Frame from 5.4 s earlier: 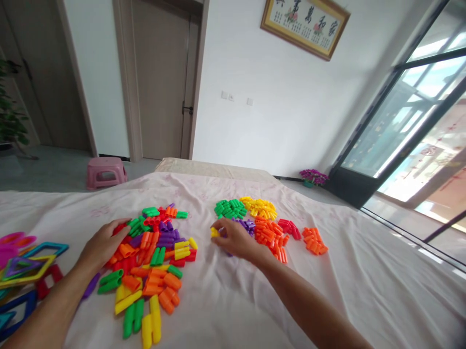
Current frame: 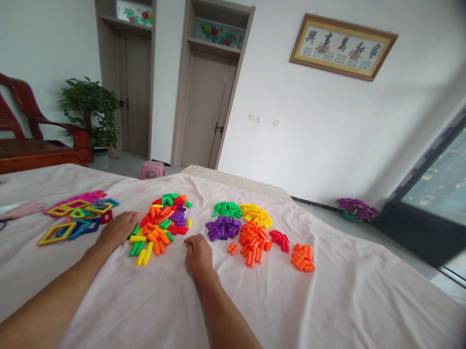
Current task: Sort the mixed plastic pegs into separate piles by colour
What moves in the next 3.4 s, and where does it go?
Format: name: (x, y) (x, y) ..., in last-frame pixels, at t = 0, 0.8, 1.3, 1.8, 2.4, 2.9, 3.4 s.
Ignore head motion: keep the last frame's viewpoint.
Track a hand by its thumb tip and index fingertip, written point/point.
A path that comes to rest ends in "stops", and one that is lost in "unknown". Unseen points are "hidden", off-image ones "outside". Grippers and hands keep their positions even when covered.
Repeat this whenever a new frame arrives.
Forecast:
purple plastic peg: hidden hidden hidden hidden (177, 211) (177, 213) (207, 210)
right hand: (193, 246)/(184, 242) (193, 245)/(184, 243) (193, 245)/(184, 243) (188, 245)/(182, 241) (181, 215)/(186, 205) (174, 222)/(177, 211) (207, 213)/(210, 209)

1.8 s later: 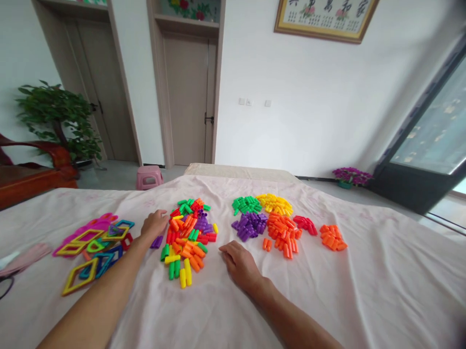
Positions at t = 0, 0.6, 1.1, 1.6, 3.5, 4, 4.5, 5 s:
yellow plastic peg: (216, 229) (216, 229) (216, 229) (216, 229) (250, 196) (261, 197) (259, 197) hidden
purple plastic peg: hidden (202, 221) (201, 223) (232, 213) hidden hidden hidden hidden
right hand: (226, 255)/(218, 252) (206, 224)/(208, 212) (201, 232)/(200, 219) (232, 216)/(233, 210) (252, 198)/(250, 195) (266, 195)/(262, 194) (264, 194)/(260, 193) (211, 223)/(210, 220)

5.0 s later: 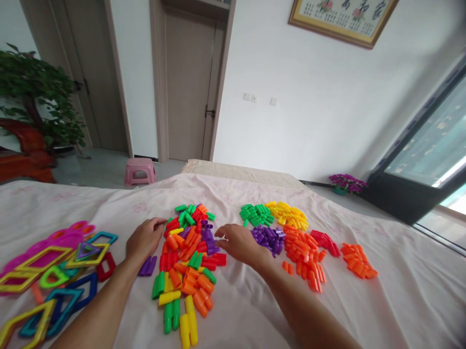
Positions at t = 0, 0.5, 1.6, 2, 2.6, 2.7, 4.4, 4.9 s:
purple plastic peg: (212, 246) (212, 241) (262, 238) (263, 236) hidden hidden hidden hidden
red plastic peg: (219, 259) (219, 259) (219, 259) (219, 259) (219, 259) (219, 259) (335, 246) (333, 249)
right hand: (219, 241)/(216, 236) (212, 252)/(213, 238) (273, 244)/(264, 239) (274, 240)/(262, 236) (242, 251)/(233, 242) (231, 258)/(224, 247) (329, 246)/(334, 245) (327, 247)/(333, 248)

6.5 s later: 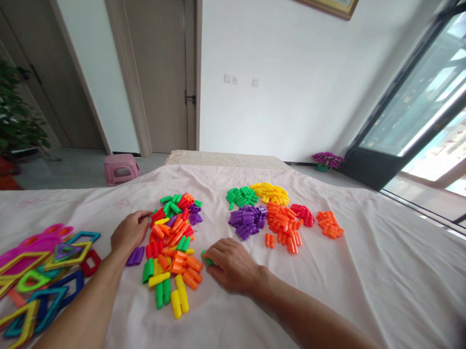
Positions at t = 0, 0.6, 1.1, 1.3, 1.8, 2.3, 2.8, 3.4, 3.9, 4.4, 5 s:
green plastic peg: (207, 258) (215, 244) (242, 191) (241, 189) hidden hidden hidden hidden hidden hidden hidden
heap of mixed-colour pegs: (171, 247) (171, 247) (171, 247) (171, 247) (171, 247) (171, 247) (180, 239) (181, 223) stops
right hand: (208, 267)/(204, 262) (218, 245)/(214, 243) (243, 191)/(240, 189) (243, 189)/(240, 187) (217, 225)/(212, 225) (204, 244)/(201, 247) (205, 245)/(201, 248) (214, 243)/(205, 234) (214, 245)/(204, 242) stops

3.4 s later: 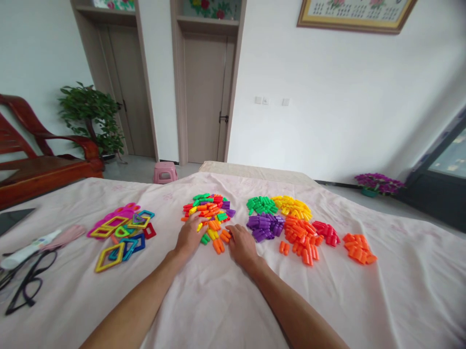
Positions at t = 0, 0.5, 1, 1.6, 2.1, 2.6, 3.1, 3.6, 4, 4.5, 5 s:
orange plastic peg: (226, 236) (226, 236) (226, 236) (226, 236) (226, 236) (226, 236) (226, 236) (226, 236) (224, 237) (231, 229) (238, 225)
left hand: (206, 225)/(208, 220) (190, 210)/(195, 210) (187, 211)/(192, 210) (191, 233)/(196, 225) (192, 229)/(194, 220) (191, 222)/(190, 217) (185, 220)/(187, 215) (190, 220)/(190, 215) (215, 242)/(217, 231) (197, 222)/(200, 218) (184, 219)/(185, 213)
right hand: (233, 238)/(226, 230) (233, 239)/(225, 236) (233, 238)/(226, 235) (232, 237)/(227, 236) (233, 239)/(226, 238) (233, 240)/(226, 240) (233, 240)/(225, 239) (232, 236)/(226, 232) (227, 241)/(223, 234) (236, 232)/(232, 226) (245, 226)/(241, 221)

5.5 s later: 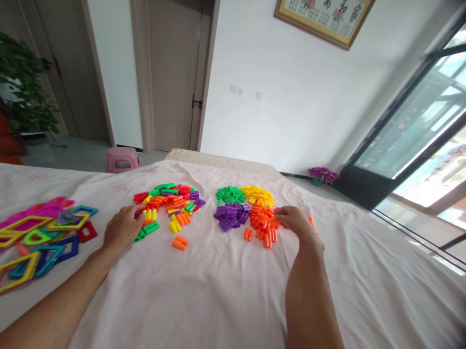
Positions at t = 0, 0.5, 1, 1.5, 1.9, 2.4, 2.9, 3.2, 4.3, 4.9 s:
orange plastic peg: (180, 243) (180, 243) (180, 243) (180, 243) (179, 241) (215, 205) (307, 211) (318, 227) hidden hidden
left hand: (143, 212)/(143, 208) (143, 213)/(144, 208) (143, 213)/(144, 205) (143, 213)/(145, 204) (144, 213)/(146, 205) (145, 212)/(146, 207) (146, 213)/(146, 209) (146, 214)/(145, 209) (145, 213)/(146, 209) (164, 217)/(168, 210)
right hand: (279, 219)/(275, 217) (284, 228)/(284, 229) unknown

